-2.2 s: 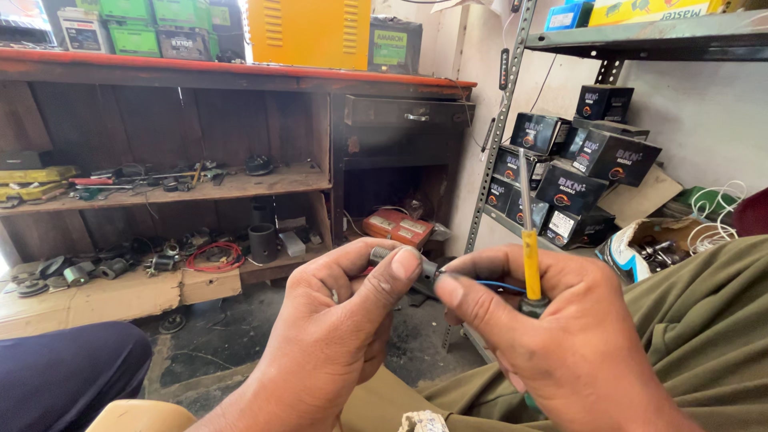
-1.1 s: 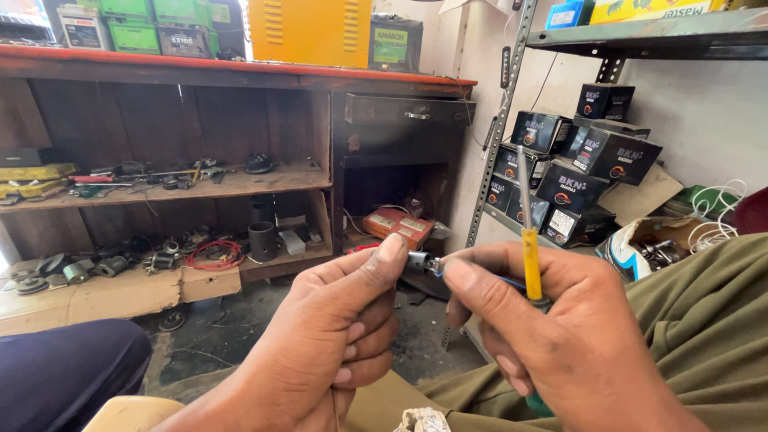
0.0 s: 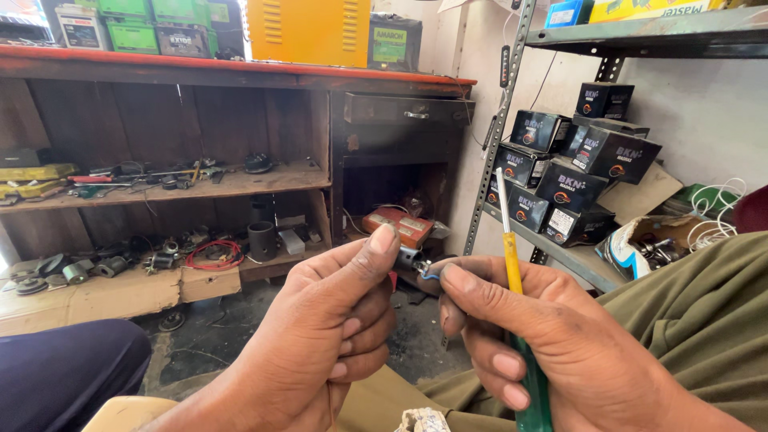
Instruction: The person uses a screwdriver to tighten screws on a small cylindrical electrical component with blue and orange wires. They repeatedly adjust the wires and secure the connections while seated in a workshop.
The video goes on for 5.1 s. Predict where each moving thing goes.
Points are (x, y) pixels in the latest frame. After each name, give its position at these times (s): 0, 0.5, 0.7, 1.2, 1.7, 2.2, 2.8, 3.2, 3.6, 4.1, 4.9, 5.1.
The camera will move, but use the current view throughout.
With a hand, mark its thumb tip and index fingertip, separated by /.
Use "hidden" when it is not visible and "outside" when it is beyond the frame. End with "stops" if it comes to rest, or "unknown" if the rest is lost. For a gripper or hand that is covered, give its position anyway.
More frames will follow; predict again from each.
green and yellow screwdriver: (514, 274) (513, 280) (533, 283) (456, 391) (480, 373) (477, 386) (457, 423) (453, 419) (452, 418) (527, 297) (418, 273) (411, 287)
black cylindrical socket with blue wire: (408, 257) (398, 257) (407, 263) (390, 272) (373, 251) (370, 250) (372, 260) (374, 263) (372, 265) (362, 257) (333, 251) (325, 249)
metal pin with orange wire: (331, 376) (330, 357) (329, 351) (330, 336) (315, 319) (309, 321) (312, 339) (320, 343) (321, 344) (315, 335) (299, 321) (296, 318)
left hand: (379, 235)/(396, 274) (368, 236)/(369, 277) (377, 237)/(374, 284) (368, 227)/(410, 257) (343, 214)/(400, 220) (345, 220)/(415, 227) (343, 219)/(399, 246) (348, 218)/(388, 254) (348, 221)/(386, 258) (341, 220)/(376, 249) (314, 219)/(336, 246) (308, 220)/(336, 246)
right hand: (463, 274)/(454, 300) (455, 286)/(436, 286) (453, 289)/(450, 266) (476, 350)/(424, 295) (437, 327)/(422, 265) (486, 350)/(419, 276) (416, 386)/(393, 318) (418, 390)/(393, 321) (421, 383)/(393, 315) (464, 273)/(459, 204) (434, 318)/(420, 252) (436, 325)/(423, 273)

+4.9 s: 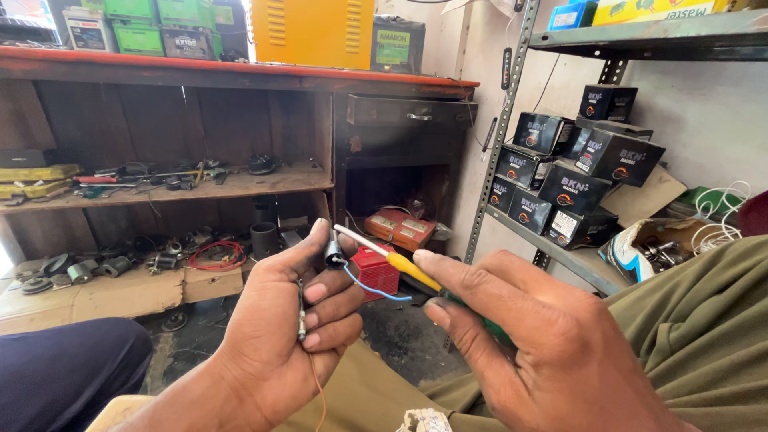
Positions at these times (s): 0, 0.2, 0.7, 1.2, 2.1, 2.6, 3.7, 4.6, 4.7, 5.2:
green and yellow screwdriver: (420, 275) (413, 289) (413, 297) (409, 308) (412, 307) (411, 306) (381, 297) (396, 307) (399, 308) (414, 280)
metal pin with orange wire: (301, 322) (298, 319) (303, 327) (307, 335) (308, 338) (302, 328) (317, 342) (319, 349) (313, 346) (299, 339)
right hand: (436, 320)/(422, 254) (438, 327)/(425, 275) (436, 335)/(423, 286) (427, 344)/(424, 303) (435, 329)/(427, 323) (426, 343)/(417, 294) (435, 369)/(401, 306) (416, 337)/(396, 295) (413, 338)/(396, 292) (436, 327)/(420, 266)

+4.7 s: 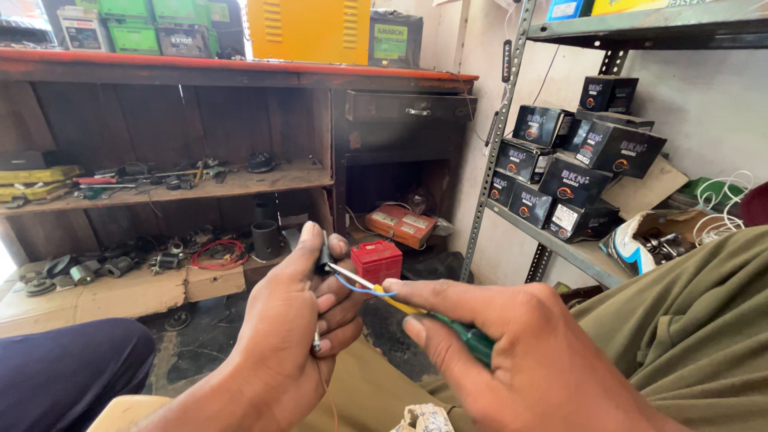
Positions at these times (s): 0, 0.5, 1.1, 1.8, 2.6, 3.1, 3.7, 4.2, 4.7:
green and yellow screwdriver: (401, 304) (416, 276) (400, 284) (402, 282) (417, 286) (437, 269) (472, 317) (432, 350) (426, 348)
black cylindrical socket with blue wire: (323, 257) (323, 247) (326, 251) (326, 248) (315, 248) (321, 250) (341, 282) (356, 289) (369, 303)
metal pin with orange wire: (316, 343) (302, 336) (303, 338) (311, 364) (301, 347) (311, 357) (330, 362) (347, 366) (360, 384)
left hand: (309, 220)/(338, 254) (312, 217)/(334, 249) (313, 219)/(342, 245) (312, 207)/(343, 245) (308, 214)/(329, 244) (316, 221)/(335, 250) (329, 250)/(351, 275) (336, 255)/(367, 282) (344, 270)/(378, 292)
right hand: (415, 333)/(398, 288) (438, 322)/(421, 262) (435, 333)/(412, 276) (442, 333)/(412, 274) (438, 330)/(427, 269) (450, 300)/(452, 277) (419, 323)/(423, 356) (388, 399)/(399, 378) (374, 418)/(381, 387)

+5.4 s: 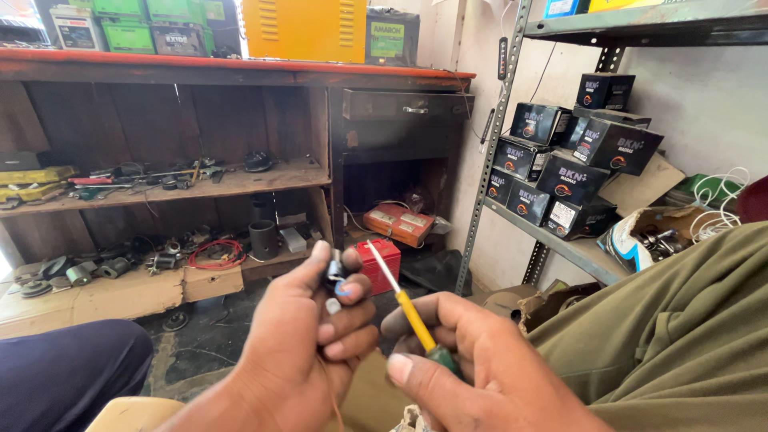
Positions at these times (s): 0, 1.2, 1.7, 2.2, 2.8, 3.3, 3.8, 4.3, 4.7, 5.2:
green and yellow screwdriver: (419, 326) (381, 299) (399, 317) (411, 312) (389, 295) (393, 296) (395, 289) (390, 295) (386, 299) (381, 298)
black cylindrical socket with blue wire: (335, 271) (329, 261) (332, 269) (326, 265) (325, 258) (313, 257) (307, 259) (312, 257) stops
metal pin with orange wire: (323, 364) (321, 374) (328, 388) (318, 385) (317, 385) (315, 367) (310, 356) (316, 366) (322, 367) (324, 367)
left hand: (319, 246)/(345, 269) (308, 220)/(345, 255) (316, 220)/(347, 258) (309, 217)/(343, 257) (307, 211)/(341, 253) (291, 218)/(329, 250) (286, 226)/(321, 257) (292, 219)/(327, 249) (292, 217)/(325, 246) (294, 213)/(324, 246)
right hand: (393, 365)/(395, 330) (417, 359)/(394, 293) (415, 338)/(385, 299) (416, 343)/(396, 289) (441, 352)/(405, 290) (435, 341)/(422, 281) (435, 328)/(427, 279) (429, 335)/(420, 284) (427, 350)/(417, 290) (421, 349)/(415, 290)

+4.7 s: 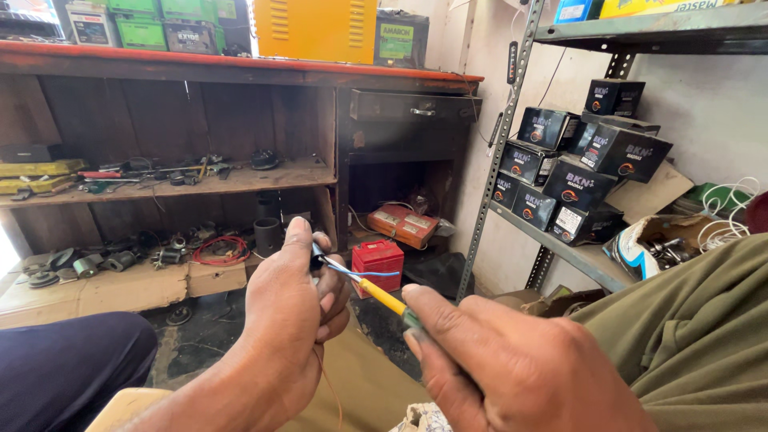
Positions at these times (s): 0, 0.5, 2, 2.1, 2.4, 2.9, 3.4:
metal pin with orange wire: (322, 366) (324, 366) (307, 354) (306, 355) (309, 356) (321, 356) (321, 361)
right hand: (428, 352)/(419, 292) (422, 352)/(417, 292) (419, 363)/(410, 293) (420, 364)/(408, 297) (420, 362)/(404, 296) (426, 374)/(410, 299) (415, 364)/(408, 297)

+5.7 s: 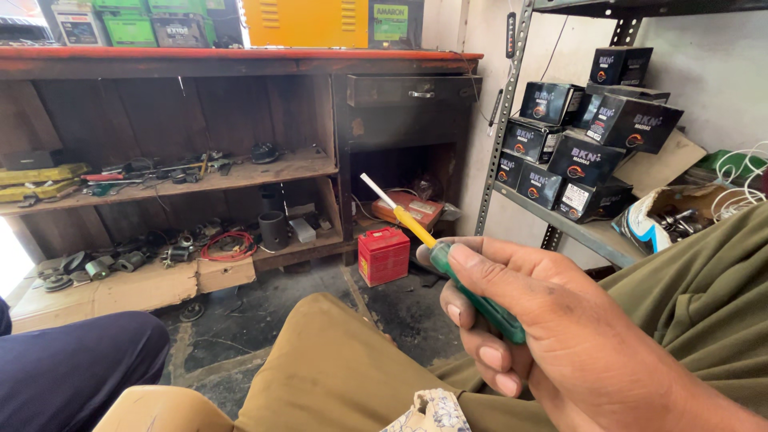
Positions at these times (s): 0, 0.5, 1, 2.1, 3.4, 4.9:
green and yellow screwdriver: (419, 230) (416, 233) (431, 222) (474, 234) (508, 210) (405, 346)
black cylindrical socket with blue wire: hidden hidden (262, 407) (385, 260) (361, 282) (382, 287)
metal pin with orange wire: hidden hidden hidden (424, 243) (440, 238) (403, 300)
right hand: (458, 254)/(451, 290) (454, 262)/(454, 293) (470, 247)/(462, 281) (437, 290)/(446, 260) (467, 253)/(463, 248) (436, 335)/(424, 290)

